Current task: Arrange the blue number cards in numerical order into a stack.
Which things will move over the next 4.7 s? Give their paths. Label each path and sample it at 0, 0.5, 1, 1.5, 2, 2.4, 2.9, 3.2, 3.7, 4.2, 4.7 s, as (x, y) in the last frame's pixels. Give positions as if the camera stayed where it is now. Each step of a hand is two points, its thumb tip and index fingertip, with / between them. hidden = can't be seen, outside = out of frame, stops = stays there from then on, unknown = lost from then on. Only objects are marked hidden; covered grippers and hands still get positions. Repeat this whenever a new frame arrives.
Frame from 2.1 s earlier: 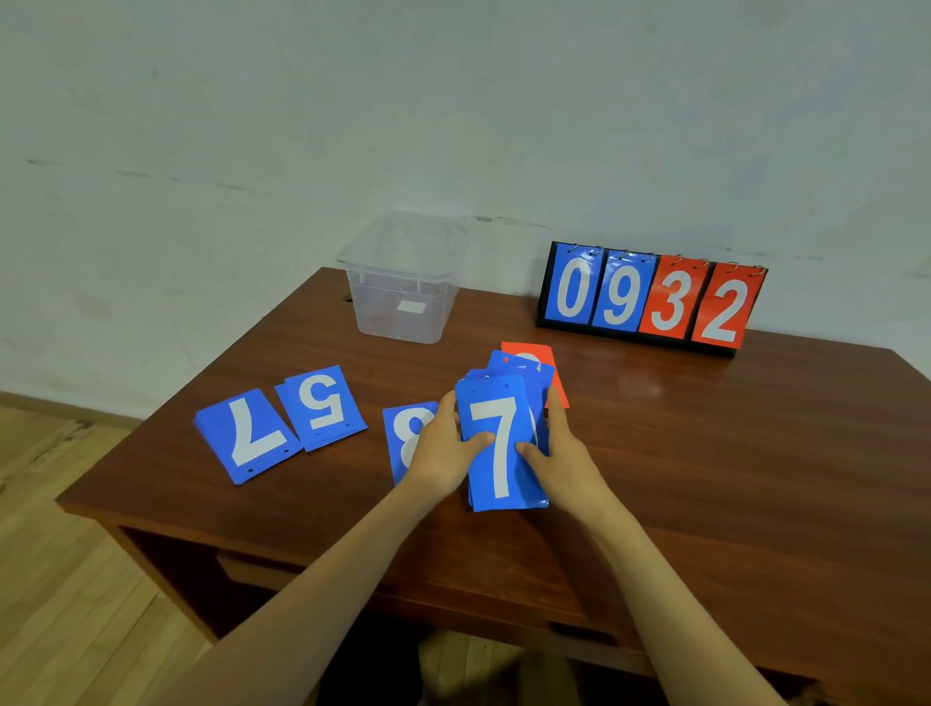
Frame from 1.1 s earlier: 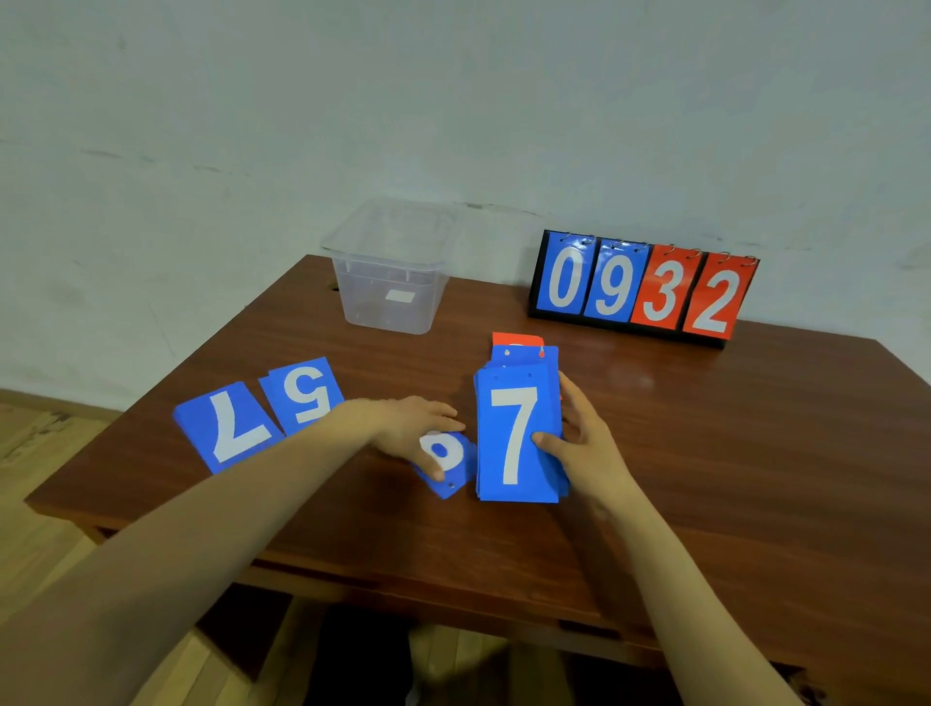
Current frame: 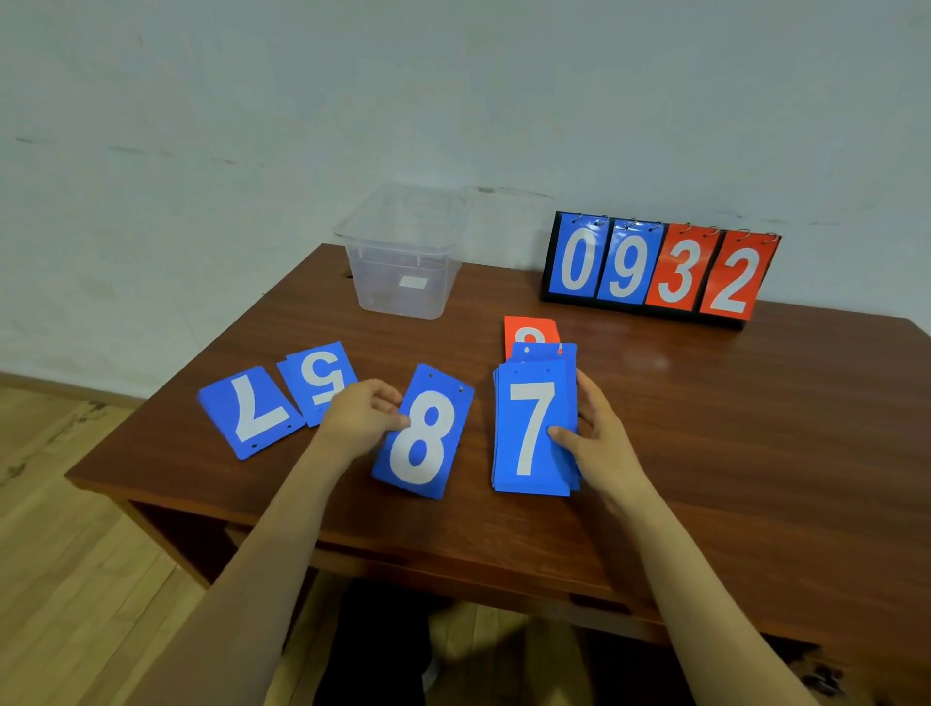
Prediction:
thick stack of blue number cards: (534, 422) (527, 407) (470, 413) (481, 402) (481, 401) (489, 404) (509, 401) (534, 394) (515, 396) (506, 398) (492, 404)
blue number 8 card: (423, 432) (481, 418) (465, 420) (476, 406) (476, 404) (485, 408) (506, 406) (530, 398) hidden hidden hidden
blue number 5 card: (323, 378) (323, 378) (323, 378) (328, 386) (375, 387) (370, 408) (394, 380) (472, 378) (504, 402) (496, 402) (482, 408)
blue number 2 card: hidden hidden hidden hidden hidden hidden (336, 409) (336, 409) (336, 409) (364, 403) (394, 356)
left hand: (410, 418)/(399, 402) (460, 410)/(446, 405) (443, 411)/(422, 400) (335, 401)/(344, 347) (398, 370)/(357, 361) (371, 412)/(364, 382) (386, 358)/(374, 357) (449, 370)/(441, 373) (488, 391)/(467, 393) (363, 429)/(333, 378) (401, 387)/(395, 377)
right hand: (547, 423)/(569, 370) (522, 415)/(539, 362) (482, 413)/(496, 356) (494, 404)/(508, 356) (493, 401)/(507, 354) (501, 405)/(516, 358) (524, 402)/(540, 354) (540, 394)/(561, 346) (529, 395)/(546, 351) (517, 400)/(536, 356) (505, 404)/(522, 360)

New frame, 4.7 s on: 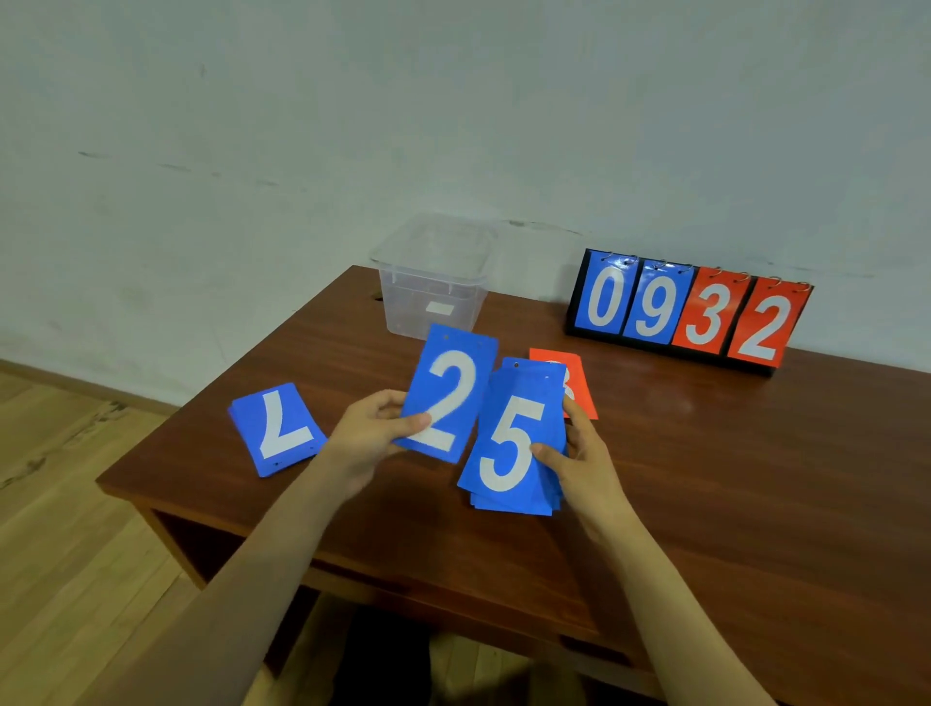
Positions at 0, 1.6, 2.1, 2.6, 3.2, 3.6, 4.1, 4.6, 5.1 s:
thick stack of blue number cards: (518, 438) hidden (512, 424) (526, 425) (552, 424) (539, 427) (564, 441) (670, 456) (688, 451)
blue number 2 card: (447, 395) hidden (505, 420) (530, 422) (584, 408) (591, 393) (657, 416) hidden hidden
small pile of blue cards topped by a 7: (276, 428) hidden (373, 456) (403, 411) (496, 440) (513, 442) (550, 443) hidden hidden

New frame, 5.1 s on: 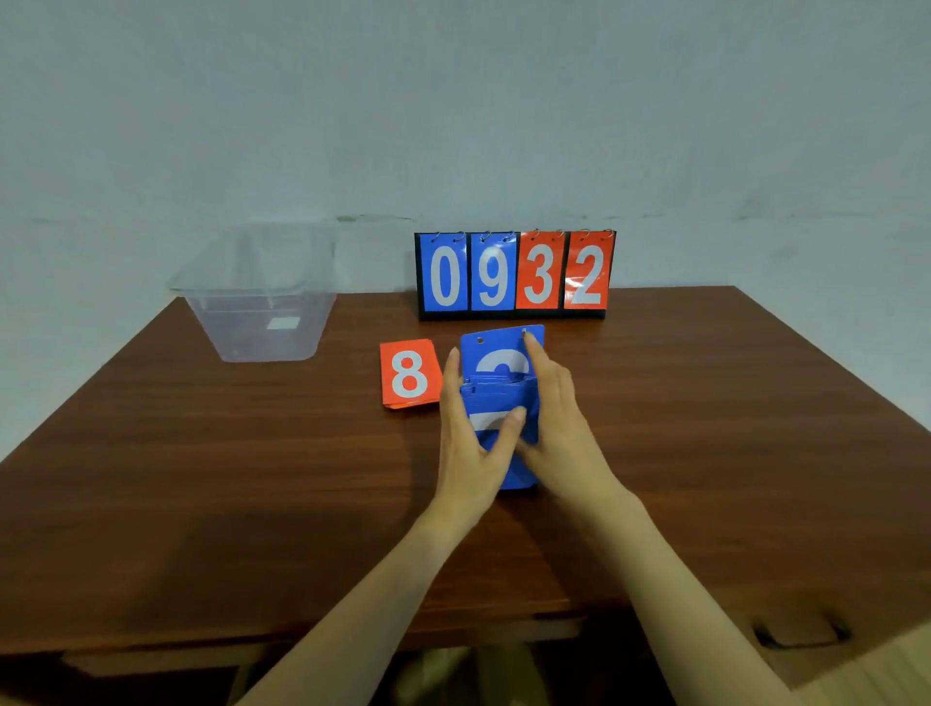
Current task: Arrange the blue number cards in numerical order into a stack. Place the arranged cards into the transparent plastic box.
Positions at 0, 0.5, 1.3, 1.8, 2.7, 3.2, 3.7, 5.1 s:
thick stack of blue number cards: (500, 412) (501, 434) (499, 433) (501, 443) (398, 206) (262, 206) (281, 280) (279, 284)
left hand: (522, 405)/(462, 349) (479, 357)/(488, 367) (492, 441)/(453, 386) (486, 463)/(452, 396) (383, 213)/(380, 196) (264, 220)/(273, 212) (272, 282)/(272, 286) (357, 246)/(357, 221)
right hand: (499, 418)/(529, 338) (496, 431)/(509, 353) (510, 416)/(531, 352) (520, 443)/(535, 378) (417, 204)/(429, 168) (278, 188)/(267, 185) (280, 271)/(271, 271) (395, 233)/(396, 218)

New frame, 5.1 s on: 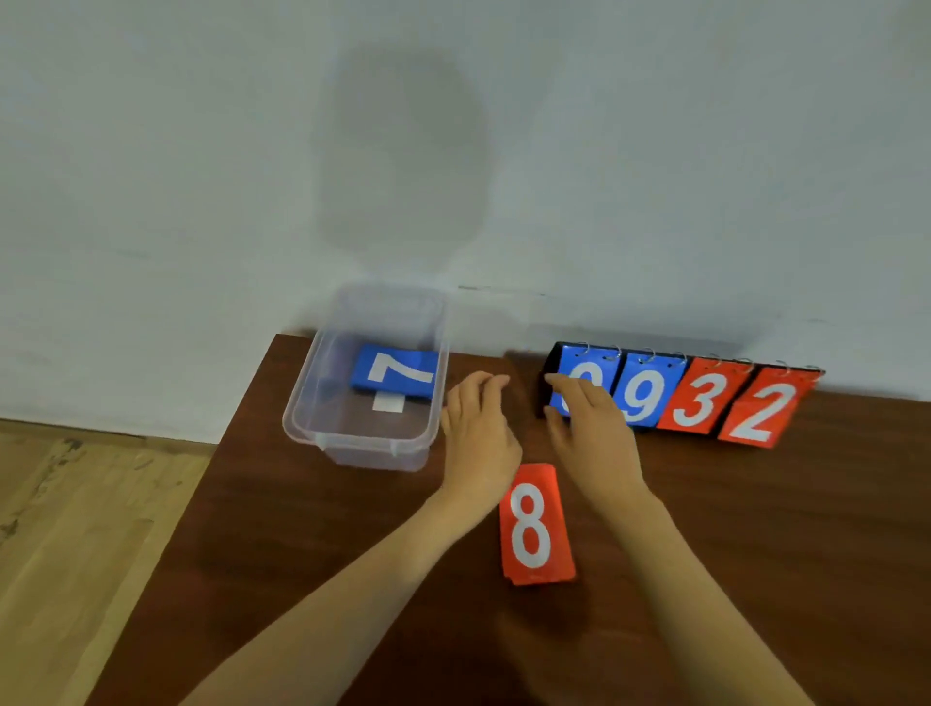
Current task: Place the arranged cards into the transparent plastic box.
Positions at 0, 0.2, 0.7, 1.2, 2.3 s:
stack of red number cards topped by an 8: (534, 524) (535, 522) (526, 521) (535, 520) (403, 334)
left hand: (501, 420)/(502, 376) (525, 518)/(507, 478) (520, 529)/(515, 526) (524, 529)/(511, 513) (426, 363)/(411, 347)
right hand: (551, 412)/(552, 378) (568, 509)/(585, 474) (544, 542)/(566, 514) (544, 538)/(572, 509) (429, 332)/(418, 288)

